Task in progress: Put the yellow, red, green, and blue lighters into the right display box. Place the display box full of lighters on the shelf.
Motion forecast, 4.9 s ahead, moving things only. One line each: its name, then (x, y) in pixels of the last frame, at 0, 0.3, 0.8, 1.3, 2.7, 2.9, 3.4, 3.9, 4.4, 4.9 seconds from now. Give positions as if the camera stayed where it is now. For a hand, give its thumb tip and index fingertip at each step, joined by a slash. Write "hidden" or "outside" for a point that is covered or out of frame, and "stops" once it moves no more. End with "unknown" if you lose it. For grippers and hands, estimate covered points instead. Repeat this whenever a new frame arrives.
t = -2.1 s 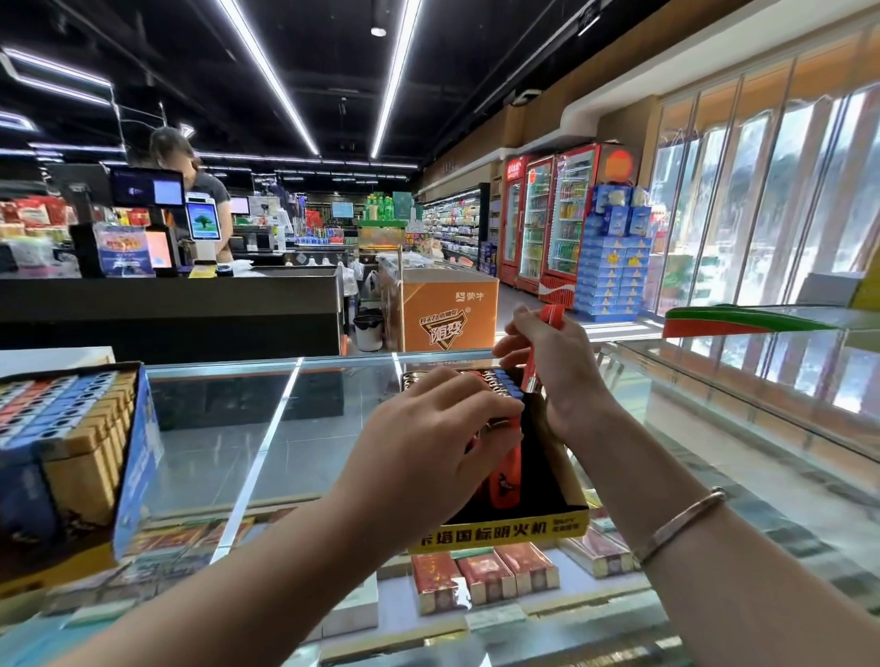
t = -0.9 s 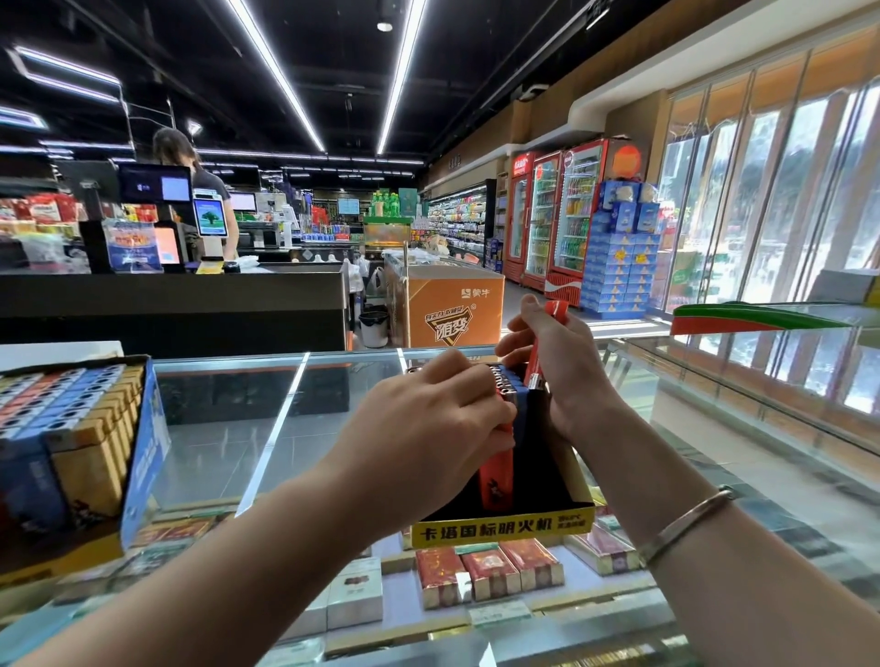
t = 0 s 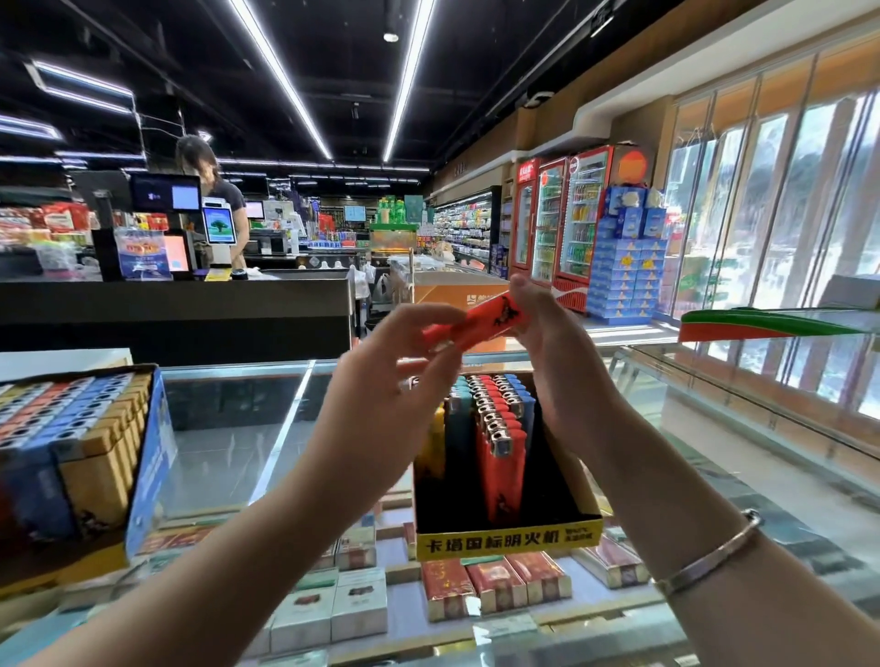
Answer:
red lighter: (474, 326) (498, 393) (534, 484) (517, 490) (497, 450) (496, 429) (513, 420) (592, 434) (583, 436) (614, 431)
yellow and black lighter display box: (500, 465) (500, 465) (500, 465) (500, 465) (490, 431) (491, 411) (509, 378) (591, 387) (597, 395) (629, 384)
left hand: (465, 357)/(477, 322) (466, 385)/(480, 356) (552, 475)/(566, 442) (542, 455)/(555, 436) (461, 446)/(453, 399) (463, 423)/(456, 381) (488, 395)/(480, 358) (567, 395)/(558, 369) (583, 402)/(564, 395) (606, 403)/(600, 370)
right hand: (507, 278)/(472, 328) (541, 286)/(505, 330) (545, 289)/(505, 334) (546, 288)/(504, 333) (523, 407)/(509, 396) (521, 396)/(516, 377) (544, 388)/(541, 369) (646, 408)/(634, 386) (644, 413)/(643, 384) (678, 407)/(678, 370)

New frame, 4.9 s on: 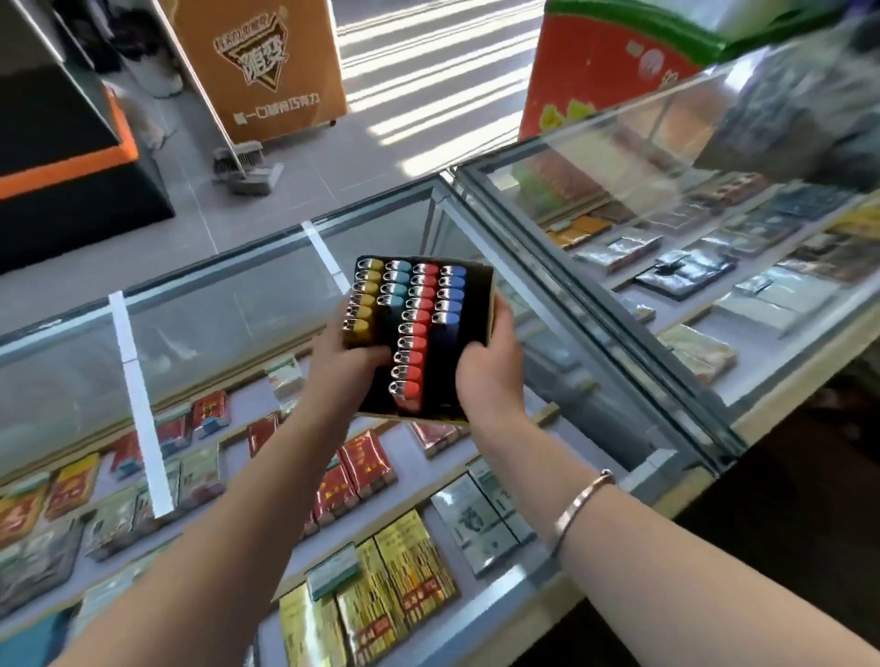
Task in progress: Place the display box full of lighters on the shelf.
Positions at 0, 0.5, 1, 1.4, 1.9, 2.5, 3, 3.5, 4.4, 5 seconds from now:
red lighter: (406, 395) (759, 465) outside outside outside hidden hidden hidden hidden hidden
yellow and black lighter display box: (418, 337) (793, 403) outside outside outside outside outside outside outside outside
left hand: (396, 359)/(391, 303) (750, 418)/(755, 337) outside outside outside outside outside outside outside outside
right hand: (472, 346)/(480, 282) (846, 437)/(869, 374) outside outside outside outside outside outside outside outside

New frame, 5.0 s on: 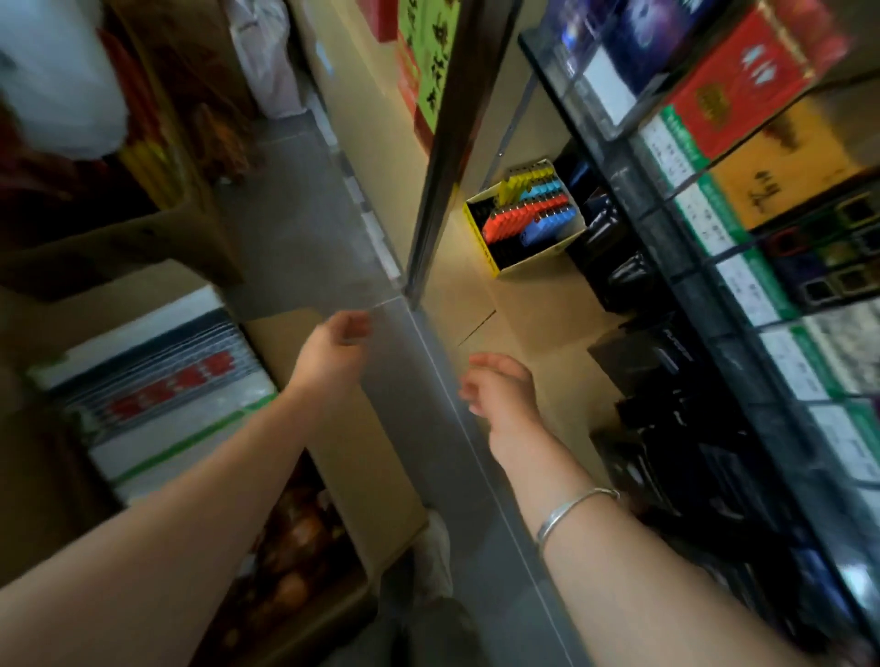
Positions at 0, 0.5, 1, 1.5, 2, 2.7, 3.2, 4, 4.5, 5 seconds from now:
left hand: (361, 337)/(369, 314) outside outside outside outside unknown
right hand: (468, 380)/(467, 361) (458, 630)/(438, 627) outside outside outside unknown

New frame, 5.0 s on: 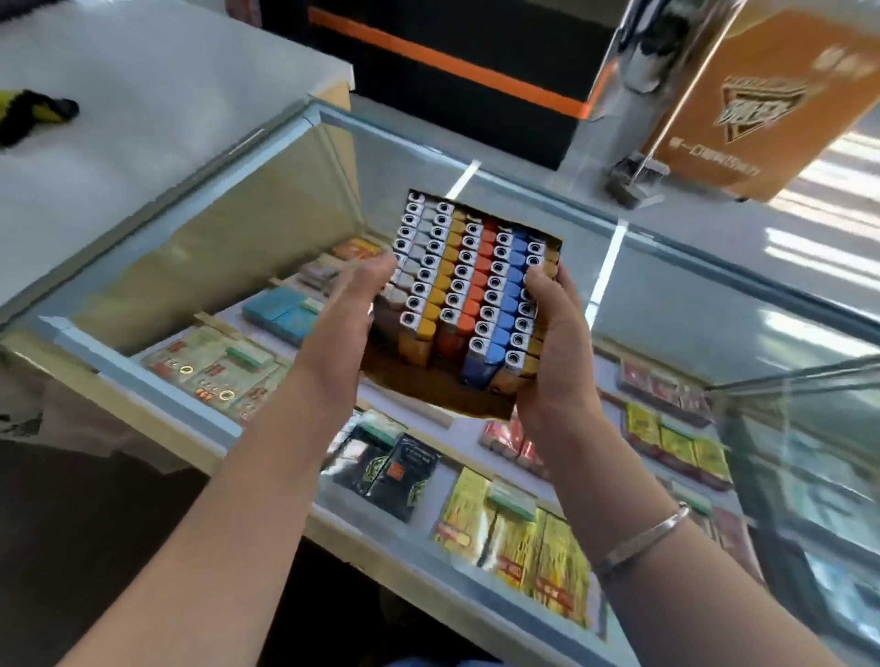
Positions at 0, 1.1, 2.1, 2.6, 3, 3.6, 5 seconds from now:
blue and yellow lighter display box: (462, 303) outside hidden hidden hidden hidden hidden
left hand: (392, 260)/(408, 259) outside unknown

